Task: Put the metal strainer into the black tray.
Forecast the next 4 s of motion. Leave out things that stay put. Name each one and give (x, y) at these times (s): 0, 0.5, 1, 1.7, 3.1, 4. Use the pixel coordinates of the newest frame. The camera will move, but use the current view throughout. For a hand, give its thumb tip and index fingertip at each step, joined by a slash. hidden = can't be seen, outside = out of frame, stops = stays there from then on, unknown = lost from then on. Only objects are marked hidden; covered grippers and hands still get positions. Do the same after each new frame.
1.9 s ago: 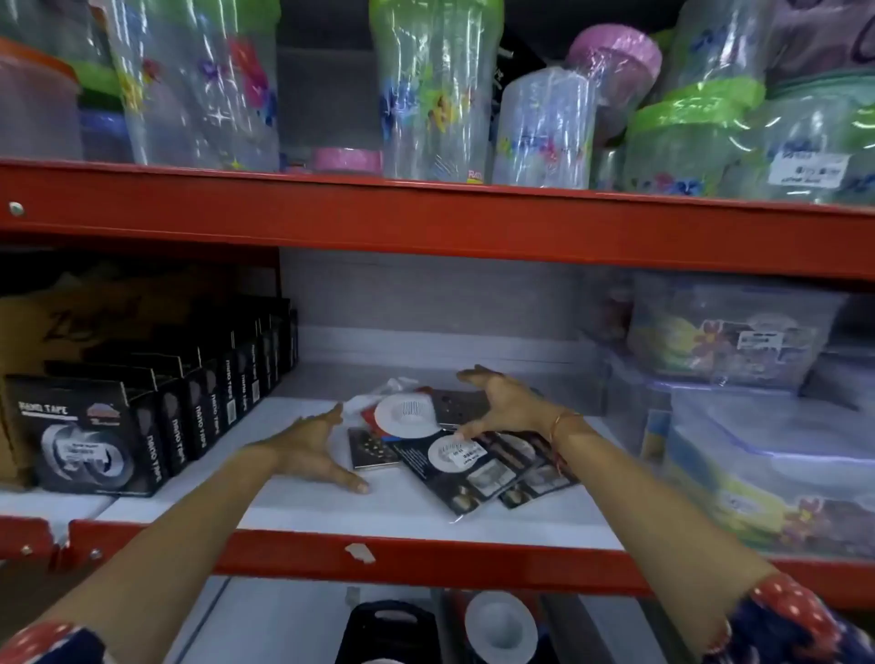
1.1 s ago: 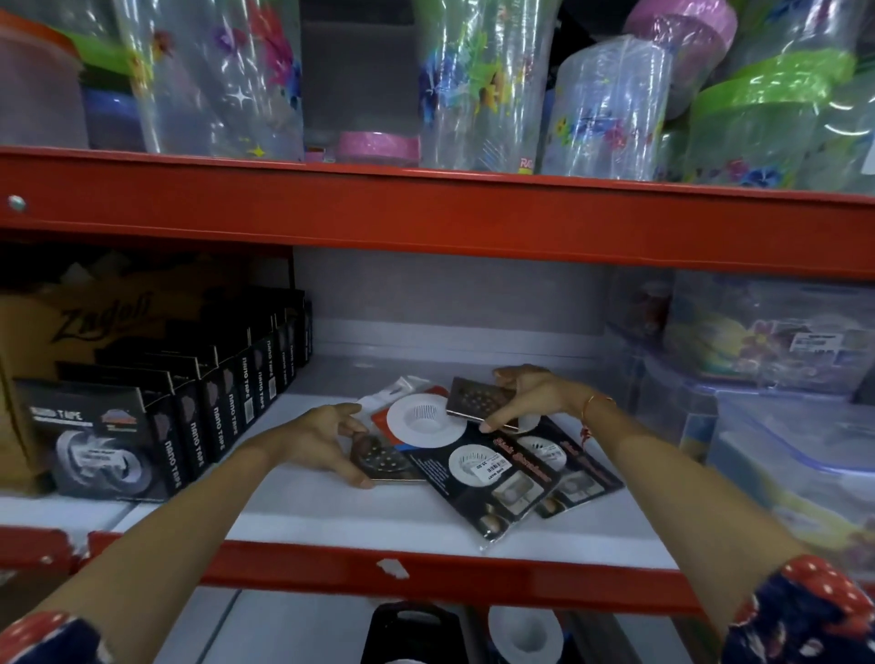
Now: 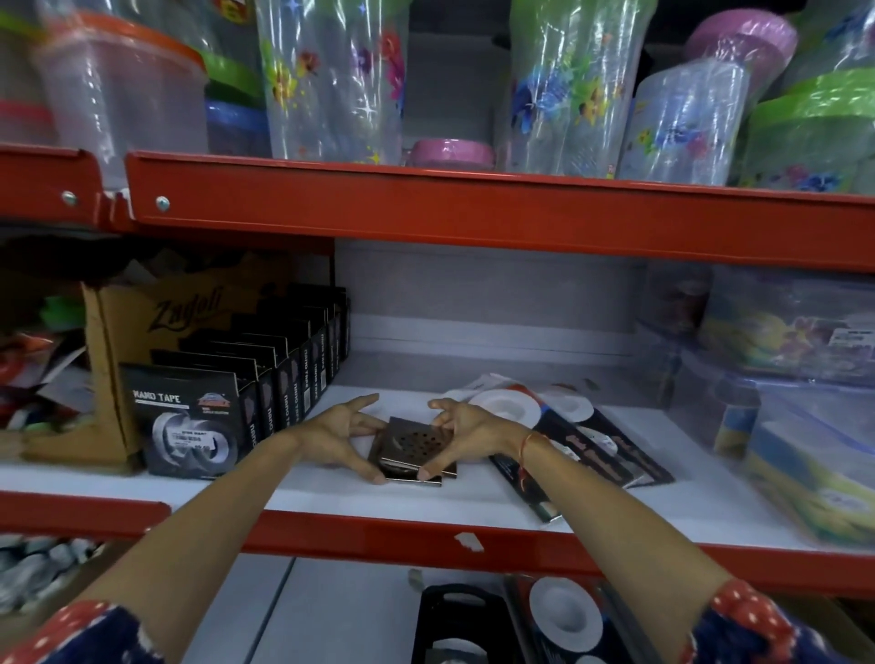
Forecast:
square metal strainer: (413, 444) (404, 452) (414, 453) (414, 453) (416, 454) outside
square metal strainer: (403, 467) (406, 471) hidden hidden hidden (422, 465)
packaged white sink strainers: (530, 441) (530, 441) (530, 441) (581, 428) (601, 437) (601, 437)
packaged white sink strainers: (602, 438) (602, 438) (586, 419) (652, 458) hidden hidden
left hand: (381, 491)/(379, 401) (386, 495)/(391, 411) (461, 361)/(444, 398) (517, 357)/(540, 385) (392, 469)/(370, 425) (373, 491)/(362, 444)
right hand: (420, 474)/(430, 408) (407, 486)/(413, 415) (520, 381)/(528, 377) (615, 412)/(606, 401) (413, 492)/(430, 423) outside/(499, 585)

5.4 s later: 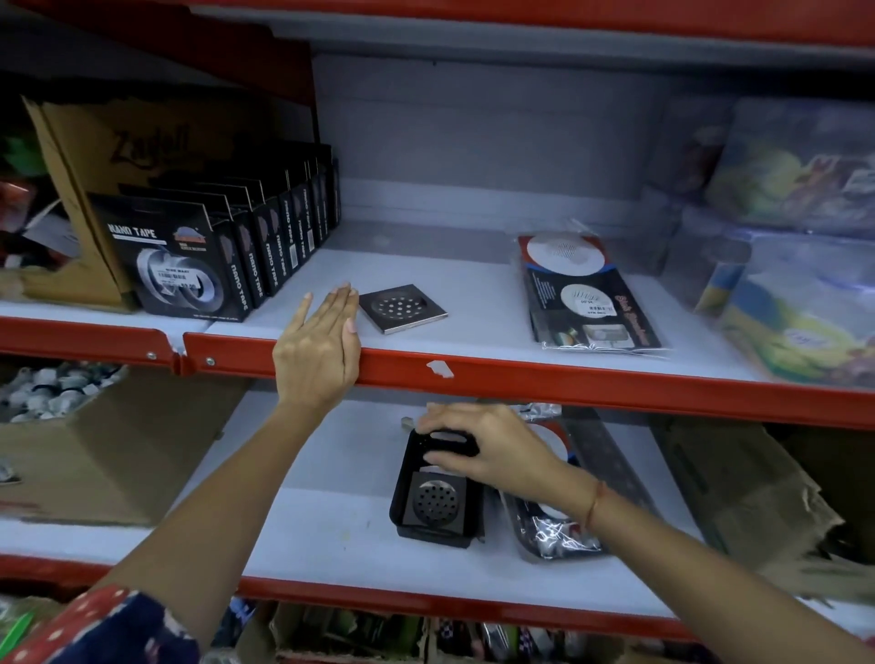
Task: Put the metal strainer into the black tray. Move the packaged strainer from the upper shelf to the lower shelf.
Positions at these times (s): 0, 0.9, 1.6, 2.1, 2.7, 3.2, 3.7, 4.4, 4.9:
square metal strainer: (402, 307) (401, 308) (450, 357) (432, 464) (431, 497) stops
packaged white sink strainers: (582, 292) (582, 292) (582, 292) (582, 292) (582, 292) (582, 292) (582, 292) (587, 288) (619, 357)
left hand: (344, 314)/(348, 289) (342, 317)/(350, 282) (342, 315)/(347, 286) (344, 315)/(351, 290) (341, 319)/(352, 283) (342, 316)/(354, 294) (420, 296)/(430, 289) (537, 272)/(540, 269) (563, 325)/(561, 317)
right hand: (425, 455)/(415, 424) (408, 328)/(395, 285) (448, 400)/(441, 339) (425, 507)/(439, 458) (428, 530)/(441, 481) (421, 491)/(428, 451) (546, 310)/(538, 305) (621, 276)/(626, 273) (674, 336)/(661, 318)

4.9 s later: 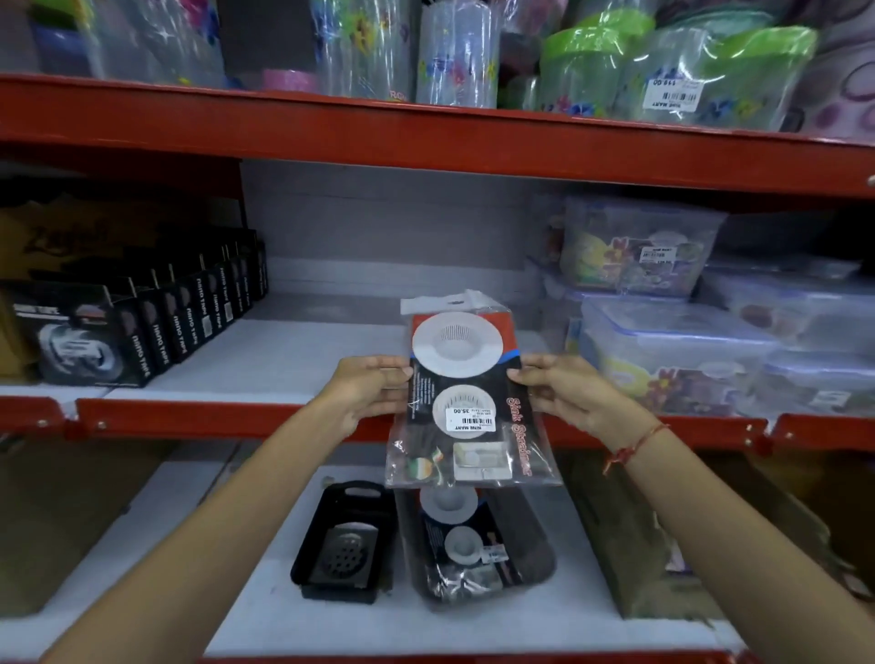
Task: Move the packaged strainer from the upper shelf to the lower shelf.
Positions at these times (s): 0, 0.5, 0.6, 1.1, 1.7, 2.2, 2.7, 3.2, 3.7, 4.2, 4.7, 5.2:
packaged white sink strainers: (463, 397) (483, 614) (484, 635) (482, 564) (477, 552) (478, 561) stops
packaged white sink strainers: hidden (457, 356) (457, 356) (457, 356) (457, 356) (457, 356) (456, 354) (482, 377) (512, 547) (498, 592) (485, 558) (473, 531)
left hand: (416, 372)/(413, 366) (419, 574)/(420, 554) (421, 600)/(420, 578) (429, 560)/(435, 554) (440, 529)/(447, 535) (432, 362)/(438, 361) (412, 360)/(412, 353) (424, 381)/(427, 369) (431, 552)/(437, 517) (427, 599)/(431, 571) (424, 570)/(433, 552) (359, 516)/(362, 516)
right hand: (507, 378)/(500, 364) (539, 586)/(533, 559) (537, 609)/(526, 583) (537, 560)/(525, 553) (500, 529)/(493, 521) (512, 378)/(504, 373) (506, 353)/(507, 352) (547, 388)/(539, 368) (609, 570)/(587, 523) (587, 624)/(565, 582) (559, 575)/(548, 553) (474, 485)/(466, 480)

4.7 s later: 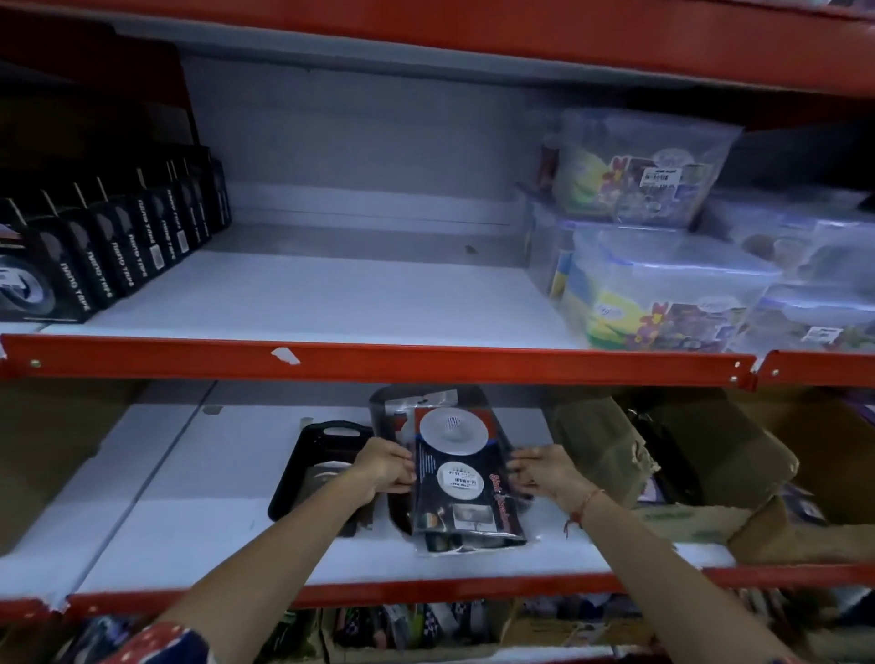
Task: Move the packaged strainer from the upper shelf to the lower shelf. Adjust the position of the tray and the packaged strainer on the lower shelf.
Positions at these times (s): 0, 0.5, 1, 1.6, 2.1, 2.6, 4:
packaged white sink strainers: (462, 472) (452, 451) (450, 452) (450, 452) (446, 448) (453, 453) (444, 435)
black plastic tray: (323, 471) (332, 461) (338, 466) (338, 466) (326, 451) (333, 445) (333, 456)
left hand: (405, 483)/(413, 467) (343, 440)/(346, 440) (309, 500)/(332, 440) (309, 494)/(331, 445) (356, 425)/(371, 417) (425, 430)/(435, 446) (338, 502)/(345, 484)
right hand: (530, 484)/(521, 467) (453, 410)/(446, 407) (355, 510)/(359, 471) (351, 505)/(357, 454) (369, 426)/(379, 401) (469, 449)/(482, 453) (431, 506)/(429, 503)

